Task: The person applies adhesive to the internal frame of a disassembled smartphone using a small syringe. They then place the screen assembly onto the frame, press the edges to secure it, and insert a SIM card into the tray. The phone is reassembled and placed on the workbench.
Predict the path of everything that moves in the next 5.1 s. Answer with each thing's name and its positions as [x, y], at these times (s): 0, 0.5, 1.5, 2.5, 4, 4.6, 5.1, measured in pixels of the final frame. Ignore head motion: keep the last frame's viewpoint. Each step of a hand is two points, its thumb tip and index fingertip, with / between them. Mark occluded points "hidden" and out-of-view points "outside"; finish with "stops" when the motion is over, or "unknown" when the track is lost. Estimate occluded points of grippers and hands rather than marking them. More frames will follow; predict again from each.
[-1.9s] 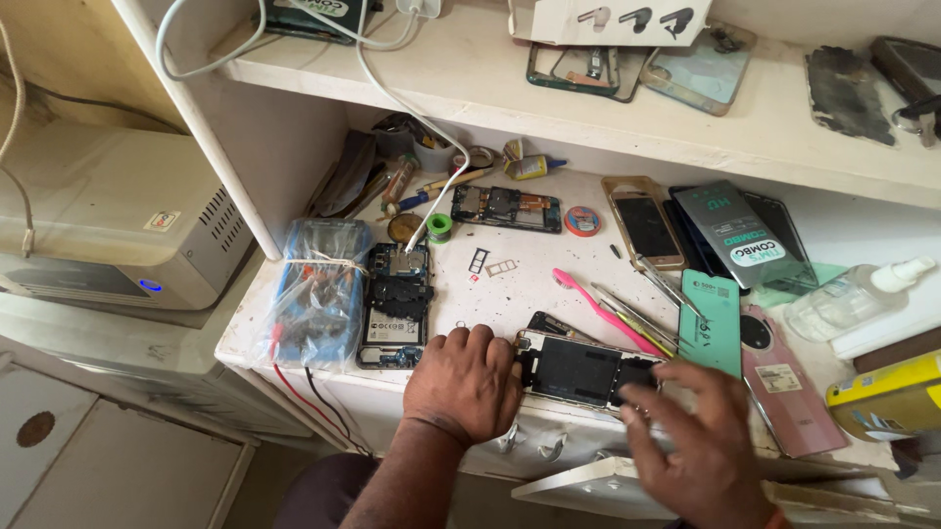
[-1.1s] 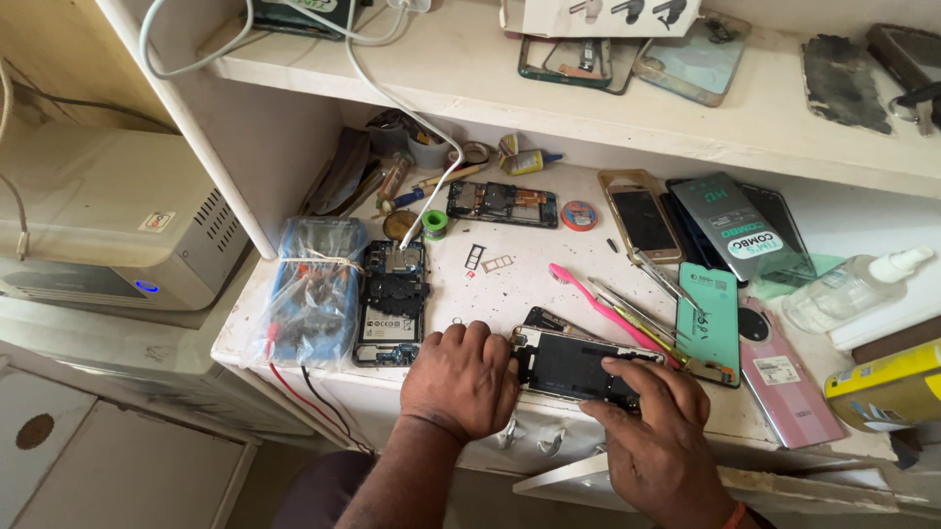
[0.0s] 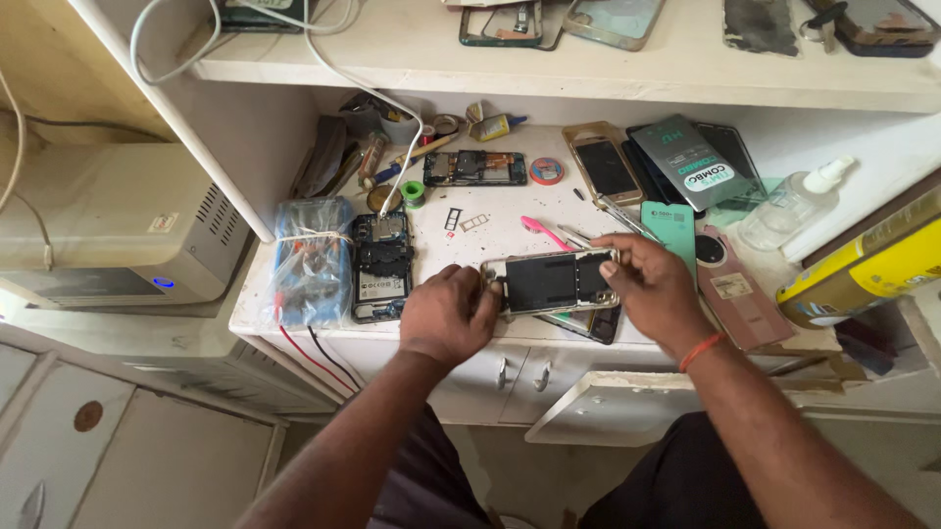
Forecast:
pink phone back cover with black inner lining: [550, 282] [488, 252] [479, 264] [528, 294] [529, 312] [542, 311] [548, 314]
black smartphone body with screen and battery: [570, 317] [570, 317] [579, 307] [568, 310] [553, 309] [558, 302] [560, 296]
left hand: [493, 287]/[473, 298] [464, 257]/[462, 261] [459, 283]/[459, 277] [525, 323]/[512, 297] [518, 350]/[537, 360] [533, 344]/[541, 364] [536, 342]/[546, 355]
right hand: [600, 270]/[591, 247] [572, 283]/[581, 243] [573, 302]/[572, 301] [568, 308]/[574, 314] [554, 317]/[570, 326] [559, 317]/[572, 321] [564, 294]/[562, 311]

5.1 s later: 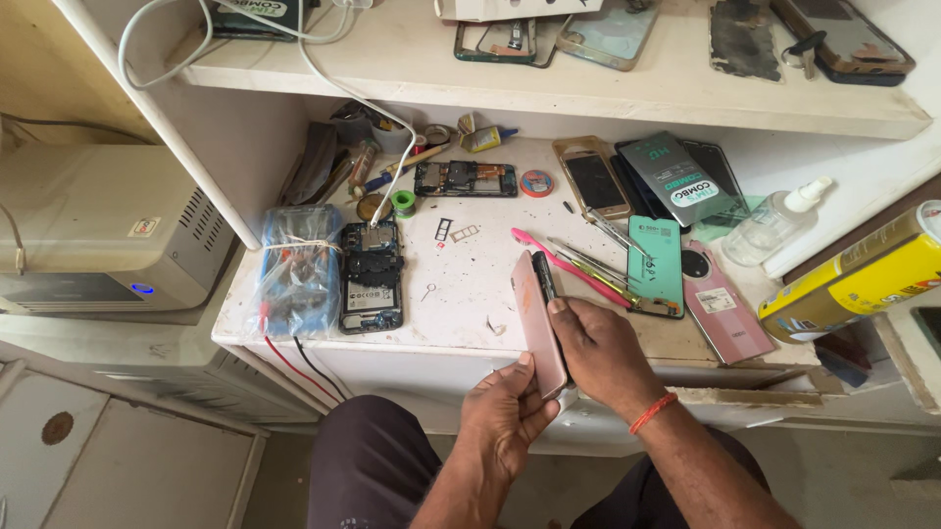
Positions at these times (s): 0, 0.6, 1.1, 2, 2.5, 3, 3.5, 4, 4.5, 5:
pink phone back cover with black inner lining: [537, 325] [544, 329] [543, 330] [535, 326] [534, 322] [532, 324] [542, 326] [550, 328] stops
black smartphone body with screen and battery: [550, 309] [559, 308] [557, 309] [547, 318] [551, 320] [566, 329] [568, 321] stops
left hand: [524, 353]/[534, 366] [525, 357]/[548, 365] [529, 358]/[545, 365] [543, 340]/[570, 382] [576, 367]/[583, 379] [569, 369]/[581, 375] [584, 370]/[582, 386] [596, 379]/[582, 393] [554, 370]/[580, 390] [539, 386]/[556, 407]
right hand: [553, 306]/[550, 322] [545, 325]/[551, 337] [544, 330]/[552, 338] [552, 328]/[541, 309] [567, 325]/[549, 324] [598, 326]/[575, 327] [588, 333]/[568, 325] [581, 339]/[558, 350] [563, 353]/[561, 376] [567, 346]/[560, 364]

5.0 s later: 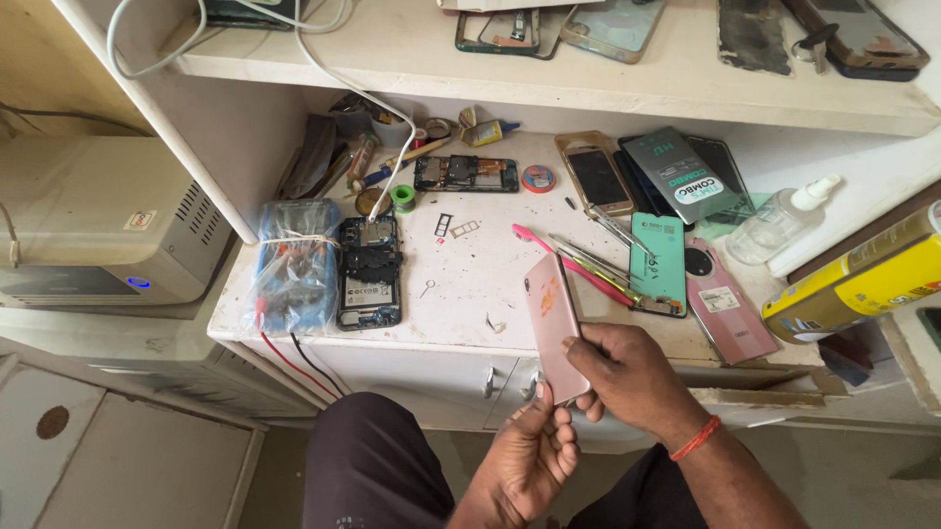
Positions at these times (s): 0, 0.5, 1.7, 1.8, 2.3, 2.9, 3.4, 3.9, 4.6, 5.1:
pink phone back cover with black inner lining: [556, 329] [553, 321] [561, 330] [562, 333] [568, 356] [589, 377] [597, 381] [619, 353] [611, 334] [592, 337]
black smartphone body with screen and battery: [573, 316] [570, 309] hidden hidden hidden hidden hidden hidden [600, 331] [586, 336]
left hand: [539, 384]/[556, 406] [533, 378]/[550, 395] [544, 371]/[560, 384] [547, 375]/[561, 387] [530, 333]/[555, 329] [547, 315]/[572, 315] [551, 309]/[564, 312] [590, 323]/[613, 334] [607, 358]/[600, 331] [595, 353]/[587, 333]
right hand: [567, 345]/[560, 363] [560, 337]/[585, 365] [561, 319]/[592, 355] [564, 317]/[590, 350] [573, 347]/[600, 374] [582, 306]/[606, 337] [587, 289]/[600, 328] [638, 269]/[617, 282] [649, 280]/[626, 276] [614, 293]/[604, 296]

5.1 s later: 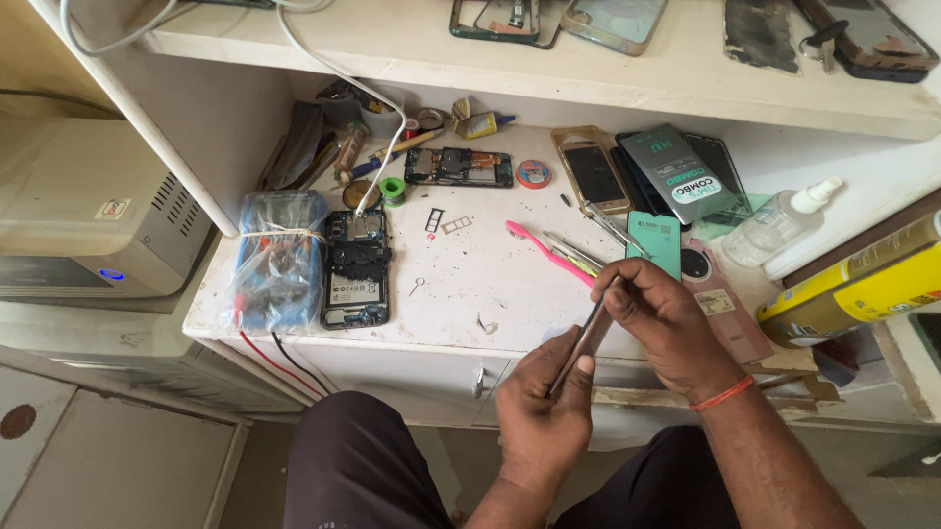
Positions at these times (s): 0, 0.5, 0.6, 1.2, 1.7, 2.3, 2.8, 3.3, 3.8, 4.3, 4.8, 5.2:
pink phone back cover with black inner lining: [585, 339] [579, 336] [577, 335] [579, 342] [591, 347] [575, 345] [560, 337] [542, 348] [582, 326] [589, 309] [593, 320] [599, 324]
black smartphone body with screen and battery: [579, 338] [575, 334] [574, 332] [575, 339] [585, 343] [571, 333] [556, 332] [539, 344] [579, 322] [588, 305] [591, 316] [598, 320]
left hand: [589, 356]/[580, 336] [584, 343]/[575, 335] [579, 340]/[569, 330] [580, 360]/[571, 343] [583, 372]/[576, 339] [555, 366]/[559, 327] [549, 356]/[547, 323] [552, 350]/[540, 330] [563, 342]/[561, 316] [582, 324]/[569, 291] [585, 333]/[572, 321] [588, 344]/[572, 321]
right hand: [608, 294]/[598, 297] [599, 312]/[598, 294] [590, 316]/[591, 298] [625, 298]/[614, 295] [655, 282]/[636, 285] [603, 330]/[593, 313] [569, 333]/[562, 321] [555, 338]/[547, 330] [604, 324]/[590, 301] [624, 306]/[605, 290] [628, 313]/[611, 299] [631, 322]/[612, 302]

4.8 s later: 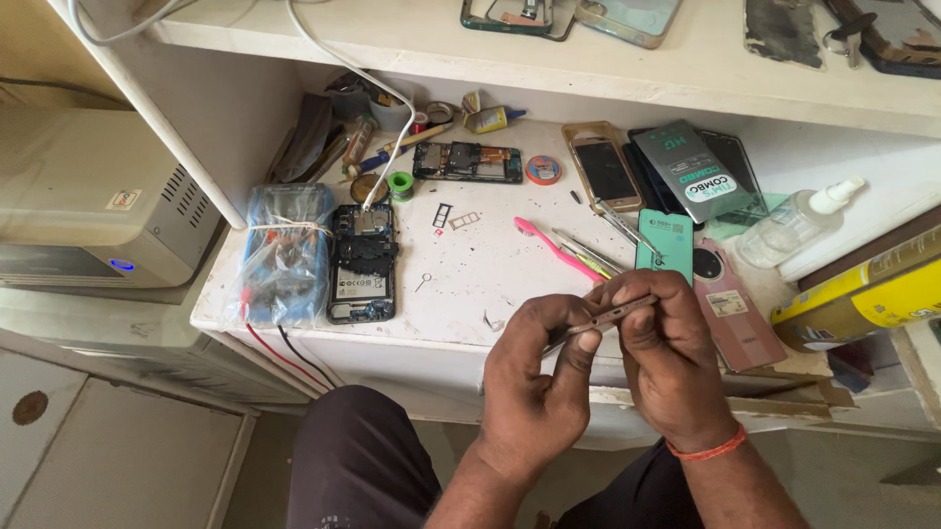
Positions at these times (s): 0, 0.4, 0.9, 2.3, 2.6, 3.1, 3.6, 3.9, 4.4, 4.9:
pink phone back cover with black inner lining: [601, 320] [608, 325] [615, 317] [578, 324] [570, 326] [570, 316] hidden hidden hidden hidden
black smartphone body with screen and battery: [600, 316] [607, 320] [613, 313] [578, 319] [570, 323] [582, 307] [577, 302] [576, 300] [576, 311] [574, 313]
pale gold SIM tray: [465, 220] [465, 220] [465, 220] [465, 220] [465, 220] [465, 220] [465, 220] [483, 253] [516, 311] [523, 324]
left hand: [593, 333]/[580, 320] [596, 344]/[580, 320] [588, 326]/[581, 314] [555, 344]/[519, 297] [547, 340]/[536, 323] [491, 307]/[501, 274] [454, 224]/[447, 218] [458, 226]/[454, 213] [513, 315]/[511, 327] [520, 326]/[516, 336]
right hand: [638, 314]/[621, 299] [641, 323]/[621, 303] [673, 306]/[663, 294] [617, 313]/[625, 302] [586, 335]/[589, 315] [590, 330]/[578, 308] [551, 327]/[557, 314] [551, 329]/[557, 314] [561, 334]/[564, 317] [559, 338]/[562, 323]

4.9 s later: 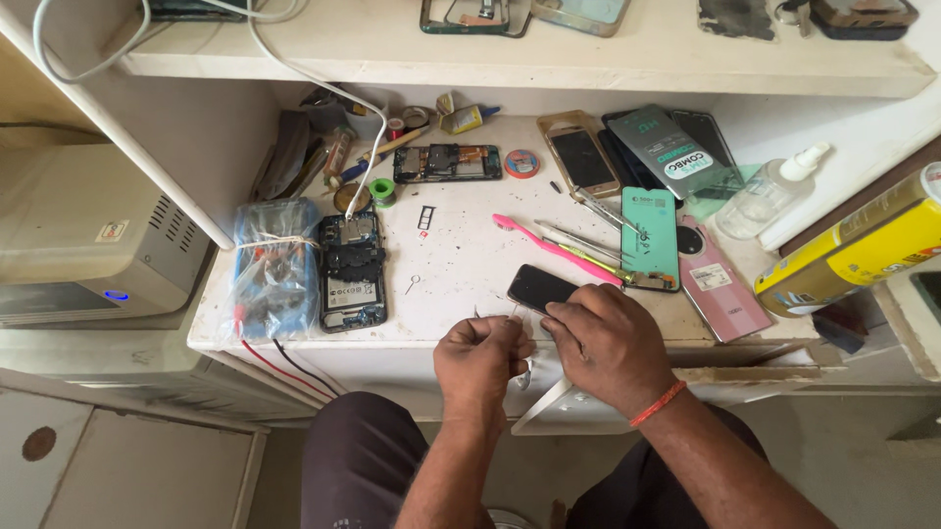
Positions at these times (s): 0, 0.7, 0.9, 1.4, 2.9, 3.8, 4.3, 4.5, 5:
pale gold SIM tray: [513, 314] [514, 328] [514, 332] [514, 332] [515, 332] [516, 339] [521, 326] stops
left hand: [513, 317]/[510, 328] [517, 330]/[511, 331] [517, 341]/[505, 335] [521, 337]/[510, 330] [508, 342]/[510, 336] [520, 348]/[521, 332] [520, 337]/[514, 324] stops

